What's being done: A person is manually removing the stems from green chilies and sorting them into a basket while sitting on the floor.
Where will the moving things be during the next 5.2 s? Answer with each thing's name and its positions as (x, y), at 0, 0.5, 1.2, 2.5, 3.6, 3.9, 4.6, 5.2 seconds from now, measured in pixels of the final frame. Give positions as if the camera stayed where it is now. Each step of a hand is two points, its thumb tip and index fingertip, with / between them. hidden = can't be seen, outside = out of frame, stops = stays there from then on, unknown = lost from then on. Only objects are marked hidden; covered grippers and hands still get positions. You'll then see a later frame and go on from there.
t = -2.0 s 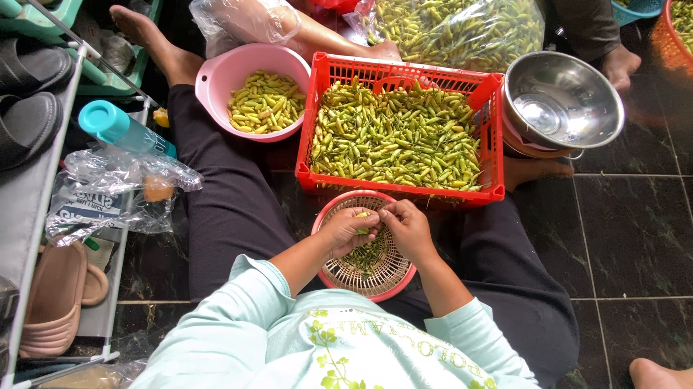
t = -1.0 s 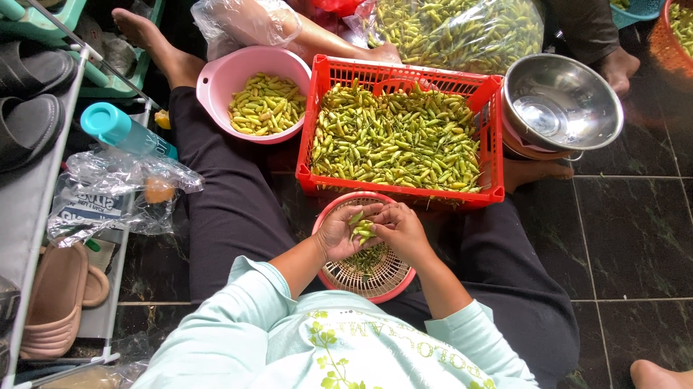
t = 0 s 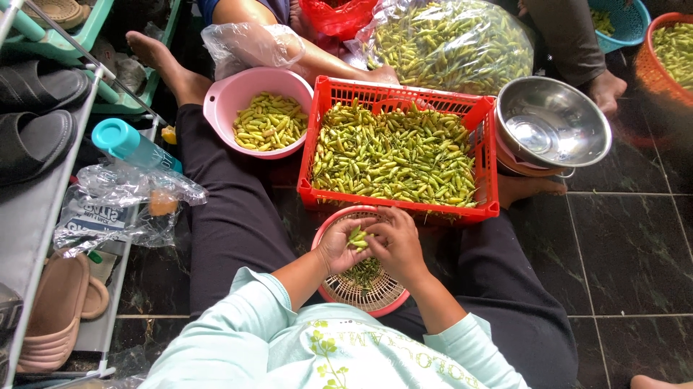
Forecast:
left hand: (360, 219)/(374, 218) (369, 229)/(368, 232) (353, 224)/(369, 224) (372, 230)/(372, 233) (352, 215)/(359, 219) (361, 222)/(369, 225) (358, 220)/(363, 218) (360, 219)/(370, 214)
right hand: (367, 239)/(366, 232) (375, 236)/(376, 234) (353, 263)/(351, 257) (377, 231)/(376, 233) (368, 246)/(369, 243) (380, 236)/(381, 235) (381, 233)/(383, 236) (366, 244)/(369, 240)

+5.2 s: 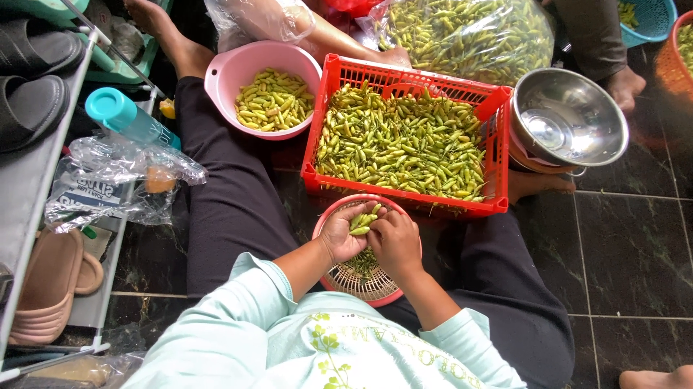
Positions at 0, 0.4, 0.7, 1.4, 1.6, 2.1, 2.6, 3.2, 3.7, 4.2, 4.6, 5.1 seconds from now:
handful of green chilies: (362, 224) (331, 181) hidden hidden hidden hidden hidden hidden hidden hidden hidden hidden
small bunch of green chilies: hidden hidden hidden hidden hidden hidden hidden hidden (388, 139) (368, 220) (360, 225) (362, 234)
left hand: (362, 205)/(373, 201) (326, 162)/(336, 157) (291, 105)/(282, 97) (342, 253)/(341, 259) (344, 254)/(340, 260) (367, 247)/(365, 243) (318, 112)/(324, 98) (402, 168)/(405, 150) (392, 139)/(391, 127) (367, 226)/(371, 214) (370, 236)/(367, 230) (364, 244)/(368, 195)
right hand: (367, 231)/(371, 228) (395, 226)/(396, 223) (390, 230)/(393, 229) (368, 253)/(374, 251) (370, 254)/(373, 250) (375, 238)/(374, 242) (377, 238)/(375, 239) (369, 239)/(368, 238) (383, 230)/(380, 226) (380, 215)/(379, 210) (376, 223)/(376, 225) (370, 234)/(369, 217)

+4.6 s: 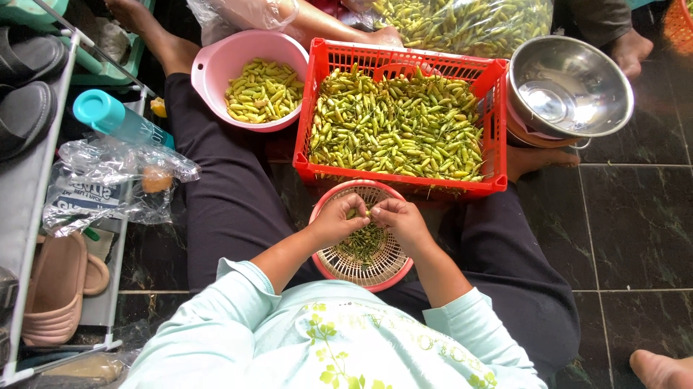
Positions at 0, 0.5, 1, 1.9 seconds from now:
left hand: (368, 224)/(364, 217) (362, 232)/(364, 182) (363, 232)/(367, 225) (364, 234)/(356, 235)
right hand: (373, 210)/(373, 212) (368, 221)/(366, 205) (364, 227)/(367, 224) (385, 213)/(390, 215)

